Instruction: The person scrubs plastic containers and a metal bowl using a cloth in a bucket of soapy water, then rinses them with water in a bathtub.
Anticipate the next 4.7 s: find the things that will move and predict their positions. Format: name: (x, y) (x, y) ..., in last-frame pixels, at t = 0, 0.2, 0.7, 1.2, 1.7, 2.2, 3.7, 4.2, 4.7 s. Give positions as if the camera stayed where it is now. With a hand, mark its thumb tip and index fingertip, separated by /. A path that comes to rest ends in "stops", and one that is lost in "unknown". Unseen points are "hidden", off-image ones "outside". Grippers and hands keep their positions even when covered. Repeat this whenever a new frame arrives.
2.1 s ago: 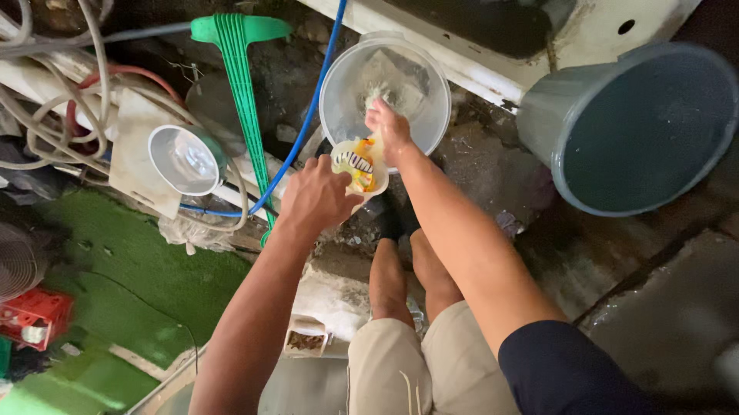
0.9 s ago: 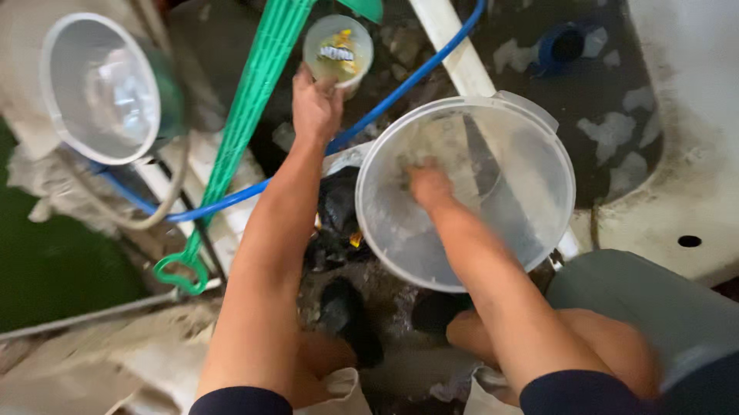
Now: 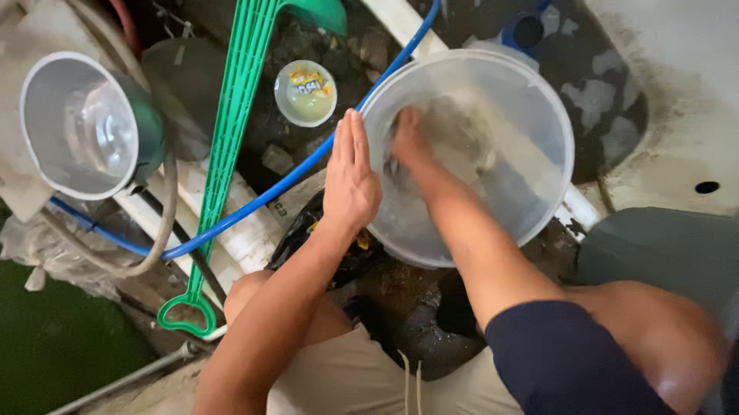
large clear plastic container: (464, 157) (465, 148) (471, 152) (467, 146) (469, 145) (478, 145) (479, 141) (455, 122) (458, 124)
white washing cloth: (402, 144) (403, 167) (422, 159) (402, 193) (376, 133) (465, 76) (387, 221) (401, 182) (390, 175)
left hand: (360, 171)/(353, 116) (355, 161)/(350, 107) (360, 168)/(351, 110) (362, 159)/(348, 113) (348, 154)/(358, 122) (362, 187)/(364, 127) (375, 137)/(363, 99) (379, 159)/(356, 134) (375, 147)/(356, 114)
right hand: (394, 134)/(401, 115) (396, 165)/(395, 144) (410, 136)/(411, 130) (394, 188)/(389, 181) (375, 143)/(384, 119) (480, 40)/(467, 52) (368, 202)/(358, 187) (392, 186)/(395, 171) (385, 151)/(393, 133)

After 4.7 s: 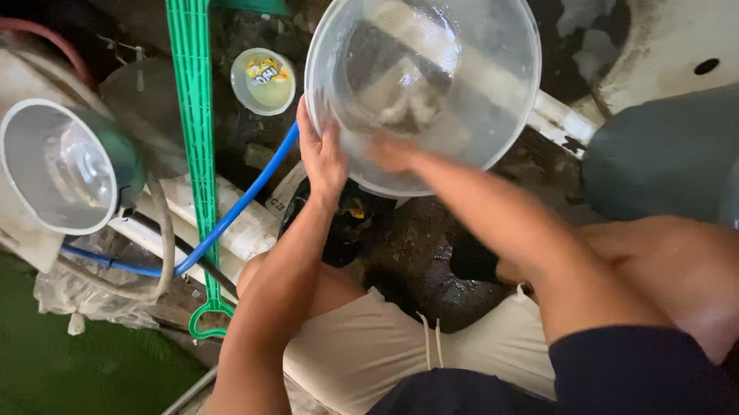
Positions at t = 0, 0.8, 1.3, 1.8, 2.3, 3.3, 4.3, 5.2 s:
large clear plastic container: (423, 85) (431, 91) (458, 112) (453, 108) (458, 92) (464, 114) (448, 101) (453, 102)
white washing cloth: (365, 148) (366, 160) (379, 110) (446, 115) (380, 65) (389, 113) (408, 109) (425, 107)
left hand: (336, 120)/(311, 95) (329, 126)/(320, 103) (357, 148)/(341, 107) (349, 151)/(329, 109) (355, 126)/(343, 91) (360, 154)/(353, 102) (352, 149)/(332, 111) (353, 144)/(309, 93)
right hand: (351, 124)/(357, 108) (358, 167)/(363, 139) (362, 102)/(382, 88) (470, 130)/(474, 101) (355, 96)/(363, 80) (350, 120)/(345, 99) (385, 134)/(385, 127) (440, 119)/(448, 93)

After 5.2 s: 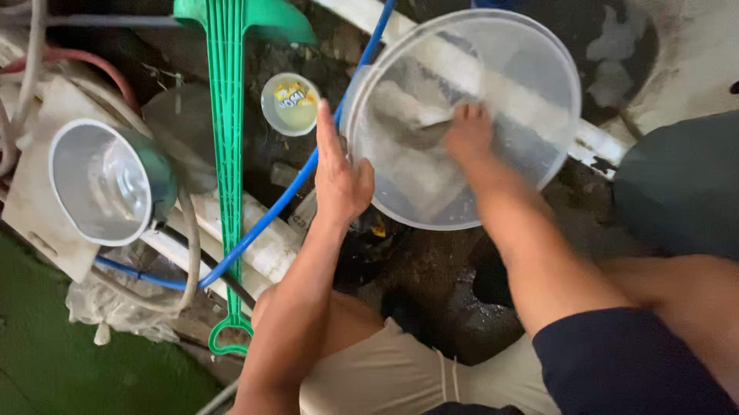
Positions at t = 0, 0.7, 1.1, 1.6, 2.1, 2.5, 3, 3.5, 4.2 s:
large clear plastic container: (462, 119) (465, 117) (475, 91) (465, 71) (464, 71) (463, 75) (465, 91) (461, 87) (466, 91)
white washing cloth: (436, 118) (472, 107) (386, 103) outside outside (378, 7) (410, 143) (404, 29) (434, 113)
left hand: (360, 160)/(315, 112) (360, 159)/(313, 105) (411, 174)/(383, 122) (435, 198)/(390, 151) (400, 185)/(376, 106) (367, 143)/(337, 88) (361, 135)/(318, 85) (353, 130)/(330, 101) (362, 137)/(341, 103)
right hand: (452, 130)/(461, 104) (453, 142)/(450, 127) (377, 104)/(362, 99) outside outside outside (412, 152)/(414, 131) (415, 2)/(402, 5) (426, 129)/(437, 105)

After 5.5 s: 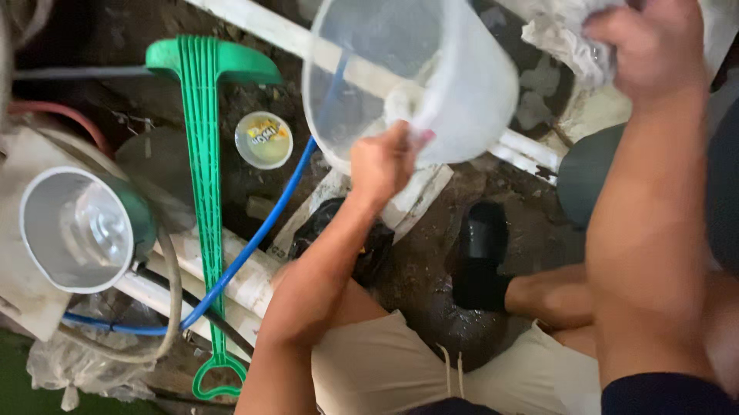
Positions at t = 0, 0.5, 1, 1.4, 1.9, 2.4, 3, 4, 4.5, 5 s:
large clear plastic container: (410, 81) (440, 109) (441, 113) (452, 119) (453, 129) (449, 141) (452, 142) (455, 135) (449, 149) (451, 158)
white washing cloth: (568, 35) (444, 75) (403, 121) (401, 101) (425, 102) (463, 97) (475, 114) (444, 106) (474, 115) (449, 171)
left hand: (426, 143)/(417, 147) (389, 134)/(386, 145) (377, 122)/(369, 128) (392, 136)/(377, 127) (399, 154)/(382, 137) (397, 150)/(383, 133) (403, 166)/(385, 133) (408, 177)/(388, 129) (393, 164)/(385, 118) (383, 137)/(389, 116)
right hand: (573, 34)/(570, 29) (452, 86)/(443, 58) (422, 144)/(408, 127) (386, 119)/(384, 96) (387, 109)/(384, 84) (423, 98)/(426, 78) (470, 101)/(480, 71) (403, 107)/(401, 91) (476, 120)/(470, 100) (470, 185)/(462, 177)

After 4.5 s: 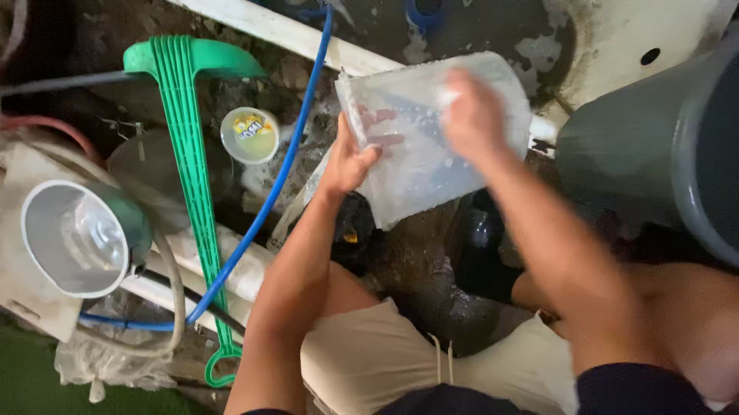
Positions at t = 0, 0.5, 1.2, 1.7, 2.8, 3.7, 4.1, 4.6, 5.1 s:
large clear plastic container: (434, 134) (439, 142) (428, 98) (432, 98) (450, 126) (452, 130) (452, 132) (445, 138) (446, 109)
white washing cloth: (457, 95) (436, 156) (463, 73) (422, 115) (384, 109) (416, 117) (499, 82) (418, 125) (412, 123)
left hand: (378, 155)/(366, 109) (366, 128)/(371, 106) (404, 202)/(423, 163) (416, 214)/(423, 182) (381, 142)/(369, 132) (371, 129)/(367, 119) (383, 129)/(380, 117) (388, 150)/(375, 119) (416, 204)/(422, 167)
right hand: (461, 100)/(451, 79) (460, 168)/(450, 161) (449, 66)/(430, 57) (384, 135)/(364, 117) (394, 133)/(377, 117) (411, 144)/(402, 123) (518, 76)/(513, 57) (440, 132)/(428, 111) (426, 124)/(416, 110)

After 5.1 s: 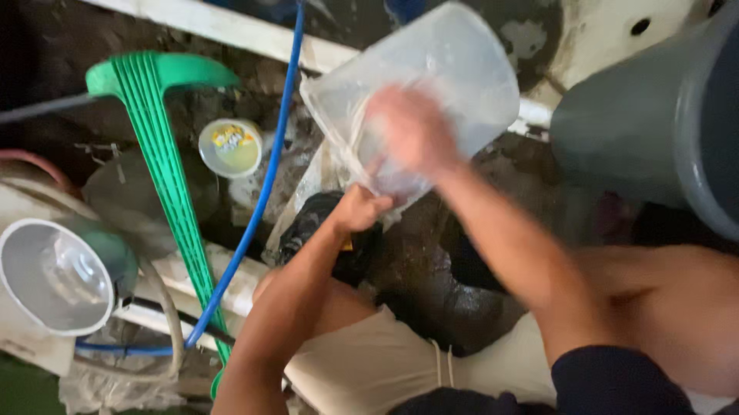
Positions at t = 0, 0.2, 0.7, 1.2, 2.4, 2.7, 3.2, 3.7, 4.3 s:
large clear plastic container: (411, 106) (407, 117) (415, 116) (415, 121) (414, 116) (409, 117) (403, 110) stops
white washing cloth: (372, 124) (459, 50) (405, 137) (347, 110) (380, 124) (369, 138) (359, 130) (369, 147) (346, 129)
left hand: (391, 205)/(393, 166) (399, 219)/(408, 162) (376, 175)/(358, 129) (359, 156)/(331, 133) (342, 136)/(347, 121) (330, 134)/(346, 121) (375, 167)/(354, 149) stops
right hand: (387, 124)/(374, 110) (465, 52)/(456, 28) (415, 140)/(403, 128) (336, 127)/(326, 118) (371, 162)/(367, 167) (362, 169)/(355, 160) (330, 105)/(333, 95) (372, 143)/(348, 134) (331, 113)/(324, 98)

